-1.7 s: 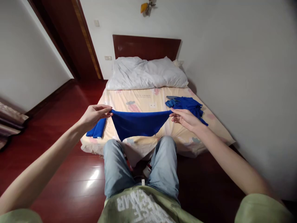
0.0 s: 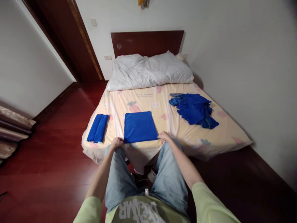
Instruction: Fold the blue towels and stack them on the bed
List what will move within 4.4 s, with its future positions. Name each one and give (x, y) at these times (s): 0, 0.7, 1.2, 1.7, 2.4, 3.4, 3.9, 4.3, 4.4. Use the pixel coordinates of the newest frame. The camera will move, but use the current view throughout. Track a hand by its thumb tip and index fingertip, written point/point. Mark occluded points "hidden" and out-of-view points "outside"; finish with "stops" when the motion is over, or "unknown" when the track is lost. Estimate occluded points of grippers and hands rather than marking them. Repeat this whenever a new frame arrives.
left hand: (122, 143)/(123, 143) (125, 139)/(123, 142) (125, 142)/(123, 142) (127, 146)/(129, 142) (123, 144)/(128, 141) (124, 138)/(125, 136) stops
right hand: (159, 139)/(159, 140) (156, 132)/(157, 135) (153, 139)/(157, 137) (154, 142)/(151, 140) (157, 140)/(154, 141) (157, 136)/(157, 137) (157, 137)/(156, 137) unknown

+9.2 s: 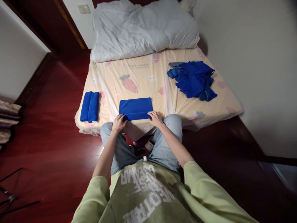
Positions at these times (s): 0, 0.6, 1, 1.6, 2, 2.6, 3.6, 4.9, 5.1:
blue towel: (136, 109) (136, 109) (136, 111) (137, 113) (137, 112) (136, 112) (137, 114) (118, 109) (98, 107)
left hand: (126, 121)/(126, 116) (120, 118)/(122, 114) (120, 114)/(119, 113) (121, 116)/(121, 115) (121, 117)/(122, 115) (122, 122)/(125, 114) (119, 115)/(118, 113) (108, 123)/(111, 119) (94, 124)/(97, 120)
right hand: (150, 118)/(146, 114) (152, 116)/(148, 112) (152, 110)/(152, 110) (151, 111)/(153, 112) (153, 113)/(152, 109) (152, 118)/(147, 112) (151, 112)/(153, 112) (133, 99)/(130, 98) (109, 92)/(107, 92)

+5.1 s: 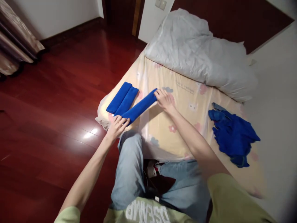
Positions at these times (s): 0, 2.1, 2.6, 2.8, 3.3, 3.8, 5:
blue towel: (140, 107) (130, 104) stops
blue towel: (234, 136) (234, 136) (236, 133) (240, 133) (191, 143) (190, 149) (163, 151)

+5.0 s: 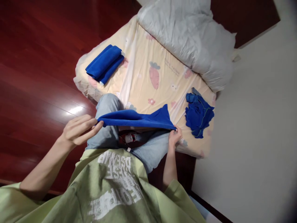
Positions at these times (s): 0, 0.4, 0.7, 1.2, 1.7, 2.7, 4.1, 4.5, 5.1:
blue towel: (139, 120) (137, 118) (149, 104) (170, 106) (179, 102) (189, 77) (146, 104) (145, 104) (147, 101)
left hand: (97, 126)/(105, 125) (87, 104)/(96, 100) (91, 51)/(94, 49) (119, 24)/(112, 23) (125, 17)/(115, 17) (139, 10)/(139, 11) (130, 69)/(131, 67) (132, 65)/(130, 64) (134, 69)/(133, 64)
right hand: (174, 131)/(173, 126) (183, 130)/(183, 126) (210, 127)/(211, 126) (231, 133)/(232, 130) (239, 134)/(238, 133) (225, 114)/(226, 112) (182, 108)/(181, 107) unknown

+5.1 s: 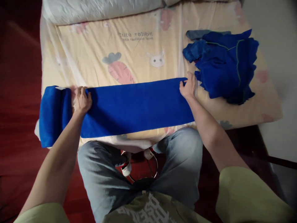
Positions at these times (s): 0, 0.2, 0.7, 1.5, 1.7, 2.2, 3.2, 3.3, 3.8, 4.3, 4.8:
blue towel: (138, 108) (136, 107) (136, 106) (136, 106) (136, 106) (136, 106) (137, 107) (137, 108) (137, 108) (134, 111) (117, 125)
left hand: (90, 92)/(86, 86) (92, 102)/(86, 94) (91, 136)/(94, 127) (98, 158)/(97, 147) (97, 159)/(96, 149) (118, 112)/(123, 110) (136, 81)/(135, 79) (135, 80)/(135, 78) (134, 82)/(135, 81) (81, 27)/(77, 32) unknown
right hand: (180, 82)/(185, 73) (181, 90)/(184, 81) (196, 120)/(193, 112) (142, 134)/(144, 134) (143, 131)/(143, 132) (143, 128)/(141, 127) (143, 130)/(141, 130) (143, 131)/(141, 130) (142, 131)/(140, 131) (197, 125)/(181, 125) unknown

